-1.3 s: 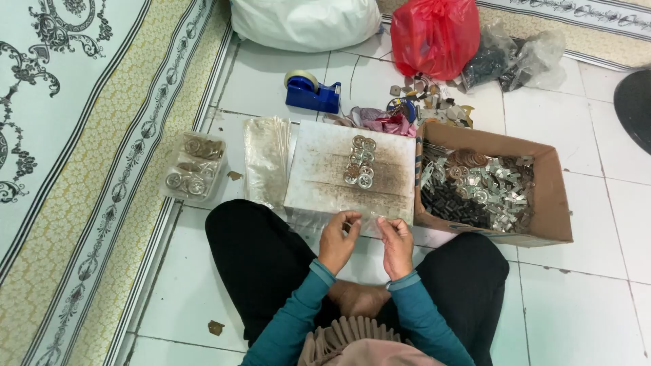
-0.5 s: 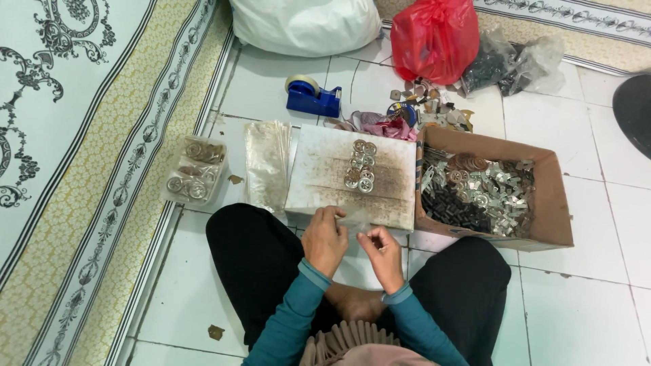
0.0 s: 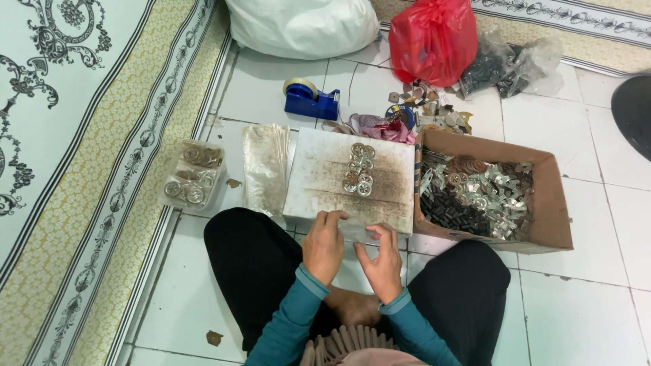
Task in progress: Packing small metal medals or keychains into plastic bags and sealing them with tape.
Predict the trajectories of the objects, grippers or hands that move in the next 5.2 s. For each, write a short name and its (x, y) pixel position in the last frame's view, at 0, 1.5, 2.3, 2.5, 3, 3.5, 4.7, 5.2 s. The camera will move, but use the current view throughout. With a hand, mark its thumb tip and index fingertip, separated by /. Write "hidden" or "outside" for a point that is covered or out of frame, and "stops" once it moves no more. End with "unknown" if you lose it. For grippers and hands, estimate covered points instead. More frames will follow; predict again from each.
clear plastic bag: (354, 230) (327, 171) (334, 153) (329, 158) (330, 176) (347, 171) (315, 107) (348, 151)
round silver medal: (364, 188) (365, 185) (379, 189) (374, 191) (368, 193) (352, 180) hidden hidden
left hand: (335, 231)/(343, 218) (331, 193)/(339, 189) (343, 173)/(350, 167) (351, 184)/(353, 180) (359, 196)/(360, 193) (322, 160)/(324, 157) (307, 79)/(305, 75) (340, 143)/(341, 141)
right hand: (358, 244)/(368, 229) (361, 193)/(370, 180) (382, 191)/(388, 184) (377, 193)/(383, 186) (365, 198)/(372, 187) (382, 181)/(381, 174) (351, 183)/(356, 174) (351, 183)/(356, 177)

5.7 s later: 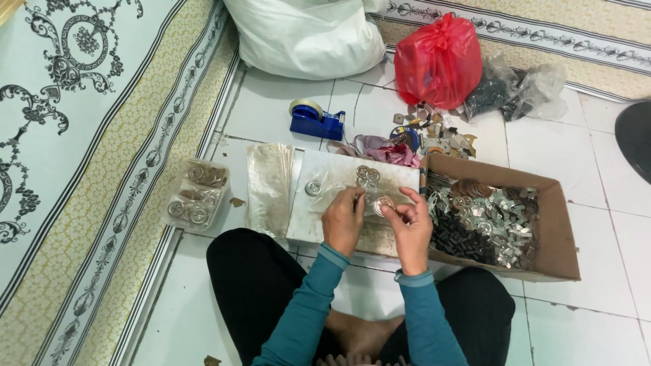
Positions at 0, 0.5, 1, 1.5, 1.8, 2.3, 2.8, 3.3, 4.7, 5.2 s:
clear plastic bag: (339, 191) (355, 177) (325, 141) (358, 157) (350, 202) (352, 200) (353, 188) (357, 157) (361, 170) (359, 168)
round silver medal: (313, 188) hidden hidden hidden (330, 179) (330, 180) (333, 180) hidden hidden hidden
round silver medal: (366, 190) (366, 190) (366, 190) (369, 190) (376, 192) (406, 228) (374, 201) hidden hidden hidden
round silver medal: (363, 172) (363, 172) (363, 172) (363, 172) (363, 172) (363, 172) (363, 172) (363, 172) (383, 162) hidden
left hand: (362, 197)/(362, 192) (349, 160)/(348, 157) (322, 118)/(321, 115) (355, 155)/(354, 151) (373, 226)/(373, 223) (371, 222)/(371, 219) (361, 195)/(360, 191) (342, 137)/(341, 135) (358, 155)/(360, 150) (363, 153)/(364, 150)
right hand: (381, 209)/(401, 188) (361, 168)/(369, 144) (378, 186)/(375, 176) (367, 198)/(377, 182) (370, 200)/(377, 191) (403, 235)/(419, 218) (368, 200)/(387, 171) (365, 195)/(371, 187) (376, 166)/(387, 155) (379, 153)/(373, 151)

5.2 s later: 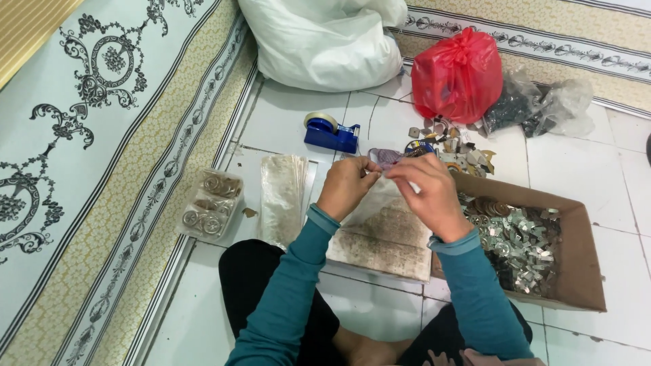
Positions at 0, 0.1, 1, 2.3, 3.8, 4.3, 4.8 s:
clear plastic bag: (372, 191) (377, 189) (364, 195) (395, 179) (372, 241) (382, 274) (372, 266)
left hand: (376, 174)/(378, 172) (376, 173)/(378, 170) (363, 170)/(366, 166) (388, 175)/(391, 171) (364, 222)/(361, 225) (359, 228)/(364, 225) (369, 242)/(370, 238)
right hand: (393, 177)/(387, 176) (410, 166)/(407, 162) (373, 199)/(374, 199) (413, 192)/(409, 193) (385, 221)/(393, 213) (391, 262)/(394, 239) (378, 267)/(378, 262)

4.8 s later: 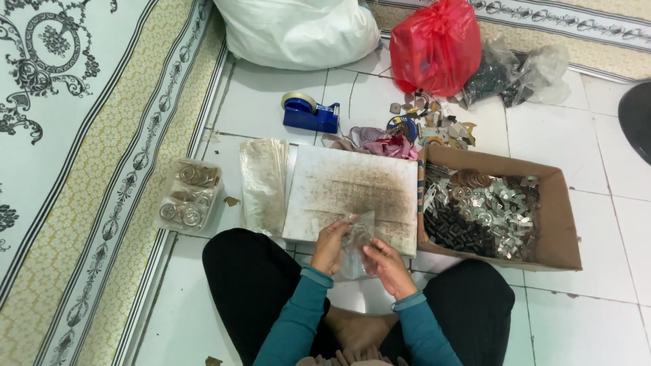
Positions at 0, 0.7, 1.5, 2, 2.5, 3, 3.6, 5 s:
clear plastic bag: (357, 246) (359, 262) (359, 258) (358, 260) (364, 266) stops
left hand: (353, 222)/(354, 219) (358, 240)/(351, 218) (361, 243)/(355, 227) (361, 245)/(354, 231) (368, 250)/(372, 229) (360, 246)/(360, 237) (359, 237)/(361, 238) (347, 232)/(361, 236)
right hand: (363, 247)/(363, 241) (369, 244)/(371, 251) (366, 250)/(365, 241) (366, 254)/(363, 239) (369, 248)/(369, 241) (371, 249)/(378, 232) (364, 255)/(376, 228) (384, 238)/(381, 241)

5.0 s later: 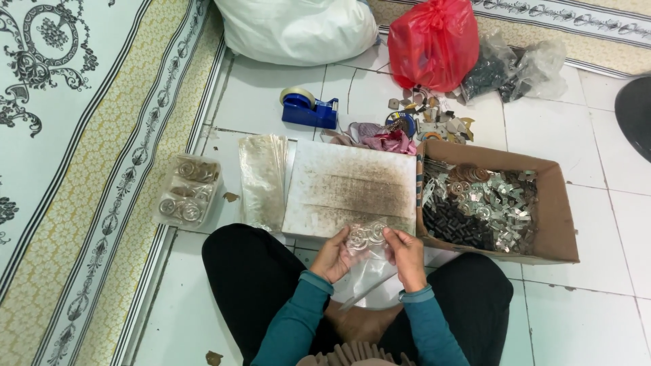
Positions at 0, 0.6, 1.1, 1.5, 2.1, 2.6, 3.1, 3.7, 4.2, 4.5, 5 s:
clear plastic bag: (366, 259) (366, 250) (365, 246) (363, 211) (361, 204) (361, 203) (363, 203) (368, 205) (362, 202) (361, 202) (360, 213)
left hand: (349, 224)/(362, 229) (360, 234)/(361, 233) (370, 246)/(369, 233) (360, 212)/(354, 197) (344, 206)/(352, 197) (346, 202)/(354, 192) (365, 203)/(364, 182) (373, 218)/(370, 195) (367, 196)/(367, 183) (360, 199)/(364, 186) (352, 240)/(359, 224)
right hand: (386, 231)/(382, 234) (382, 230)/(383, 232) (386, 227)/(390, 216) (384, 197)/(387, 184) (377, 200)/(369, 192) (382, 199)/(377, 188) (366, 198)/(369, 178) (361, 170)/(363, 165) (363, 153)/(366, 141) (367, 185)/(366, 168) (372, 235)/(370, 215)

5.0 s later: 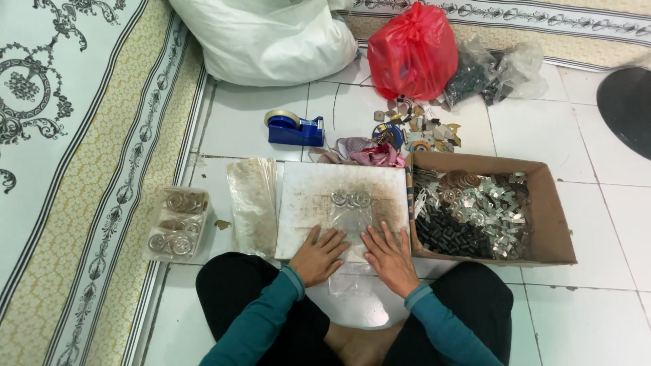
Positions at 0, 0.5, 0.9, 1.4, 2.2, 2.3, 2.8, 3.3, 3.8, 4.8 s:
clear plastic bag: (351, 232) (352, 227) (353, 225) (352, 234) (351, 223) stops
left hand: (344, 260)/(350, 243) (324, 264)/(343, 249) (333, 258)/(346, 248) (334, 257)/(342, 250) (333, 231)/(329, 222) (334, 233)/(327, 220) (366, 243)/(355, 219) (365, 254)/(355, 221) (357, 256)/(349, 223) (353, 217)/(352, 194)
right hand: (365, 254)/(361, 233) (374, 268)/(360, 250) (371, 267)/(357, 246) (377, 252)/(367, 245) (368, 238)/(373, 231) (370, 238)/(374, 230) (368, 239)/(371, 232) (356, 231)/(356, 217) (352, 239)/(356, 219) (353, 215)/(353, 194)

